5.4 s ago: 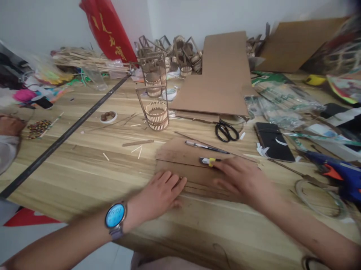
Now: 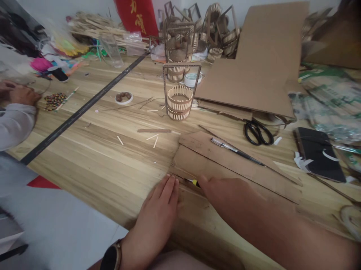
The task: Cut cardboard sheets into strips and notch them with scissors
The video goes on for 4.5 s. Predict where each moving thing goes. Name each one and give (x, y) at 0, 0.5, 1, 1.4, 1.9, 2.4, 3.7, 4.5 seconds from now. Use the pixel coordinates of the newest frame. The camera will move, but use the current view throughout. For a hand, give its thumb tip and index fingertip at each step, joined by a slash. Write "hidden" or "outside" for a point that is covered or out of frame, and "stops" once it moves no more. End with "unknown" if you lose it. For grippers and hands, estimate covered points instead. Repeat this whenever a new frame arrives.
black and yellow utility knife: (202, 184) (234, 203) (270, 176) (297, 155) stops
small scored cardboard piece: (231, 173) (231, 173) (231, 173) (235, 177) (243, 172) (251, 175) (255, 171) (254, 174)
left hand: (179, 198)/(176, 182) (176, 197)/(176, 182) (180, 191)/(180, 180) (196, 183)/(202, 180) (207, 178)/(203, 177) (216, 176)/(217, 177) (196, 164)/(203, 163) (196, 173)/(199, 164)
right hand: (219, 194)/(204, 190) (235, 202)/(225, 202) unknown

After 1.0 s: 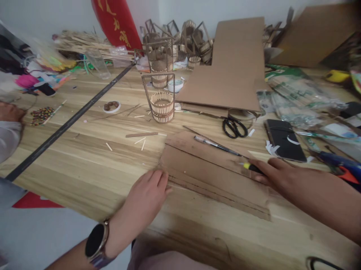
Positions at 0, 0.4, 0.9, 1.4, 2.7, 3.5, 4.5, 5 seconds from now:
black and yellow utility knife: (239, 162) (259, 142) stops
small scored cardboard piece: (213, 174) (212, 167) (217, 161) (222, 162) (223, 158) (223, 161) (221, 163) (224, 161)
left hand: (168, 188)/(168, 178) (182, 178)/(188, 175) (191, 172)/(187, 172) (197, 169)/(198, 169) (179, 160)/(185, 158) (179, 168)/(182, 160) (172, 168)/(176, 152) (167, 164)/(175, 158)

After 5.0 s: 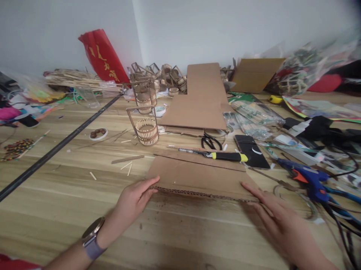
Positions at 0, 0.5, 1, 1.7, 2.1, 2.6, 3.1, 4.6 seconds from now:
black and yellow utility knife: (227, 156) (227, 156) (227, 156) (227, 156) (227, 156) (225, 155) (247, 175) hidden
small scored cardboard piece: (200, 177) (199, 177) (197, 178) (193, 181) (191, 184) stops
left hand: (152, 186)/(159, 180) (167, 191)/(168, 177) (180, 191)/(184, 180) (175, 203)/(192, 197) (183, 241)/(195, 208) (183, 242)/(196, 208) (183, 240)/(196, 208) (196, 217)/(190, 211)
right hand: (253, 200)/(242, 181) (253, 199)/(245, 182) (242, 204)/(233, 188) (229, 210)/(216, 205) (231, 220)/(218, 212) (237, 156)/(225, 153) (244, 172)/(239, 180) unknown

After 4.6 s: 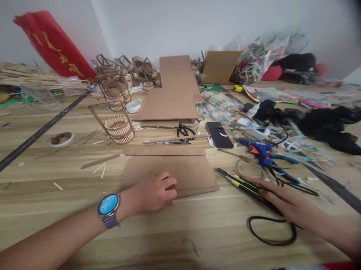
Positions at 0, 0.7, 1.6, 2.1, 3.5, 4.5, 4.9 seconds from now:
black and yellow utility knife: hidden (244, 189) (243, 184) (243, 185) (236, 190) (231, 195) (229, 195)
left hand: (173, 202)/(169, 197) (184, 204)/(194, 188) (182, 202)/(193, 188) (181, 200)/(193, 192) (181, 191)/(190, 181) stops

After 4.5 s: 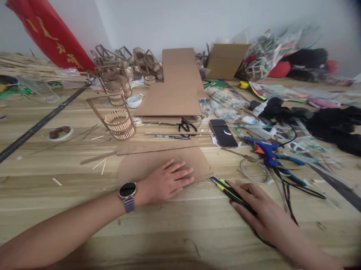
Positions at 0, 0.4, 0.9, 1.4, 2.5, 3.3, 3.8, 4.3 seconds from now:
black and yellow utility knife: (235, 197) (234, 197) (230, 195) (226, 194) (216, 201) (215, 200) (216, 194) (213, 196)
left hand: (183, 190)/(193, 180) (184, 190)/(193, 180) (183, 185)/(192, 177) (182, 186)/(192, 181) (182, 183)/(190, 175) (182, 184)/(190, 175) (171, 190)/(181, 181) (171, 189)/(181, 181)
right hand: (234, 200)/(225, 182) (233, 201)/(225, 183) (228, 198)/(219, 181) (227, 200)/(218, 182) (216, 205)/(208, 187) (215, 203)/(208, 185) (215, 198)/(208, 180) (213, 199)/(204, 183)

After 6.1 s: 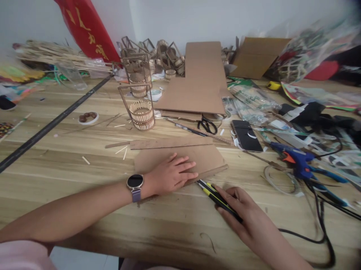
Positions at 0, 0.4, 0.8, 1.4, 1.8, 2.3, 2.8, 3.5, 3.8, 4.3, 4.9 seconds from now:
black and yellow utility knife: (222, 202) (217, 204) (216, 208) (215, 207) (219, 205) (275, 204) (246, 184) (222, 167) (220, 167) (221, 170) (222, 170)
small scored cardboard piece: (178, 163) (178, 163) (178, 163) (178, 163) (179, 164) (161, 144) (144, 162) (157, 162) (156, 161) stops
left hand: (188, 181)/(196, 176) (187, 180)/(196, 176) (187, 179)/(197, 178) (186, 180)/(195, 177) (165, 190)/(171, 182) (115, 134)/(133, 134) (182, 178)/(183, 186) (188, 169)/(184, 170) (186, 169)/(196, 167) stops
right hand: (223, 206)/(210, 188) (218, 208)/(208, 189) (216, 210)/(205, 190) (215, 210)/(205, 191) (218, 209)/(205, 190) (272, 214)/(254, 184) unknown

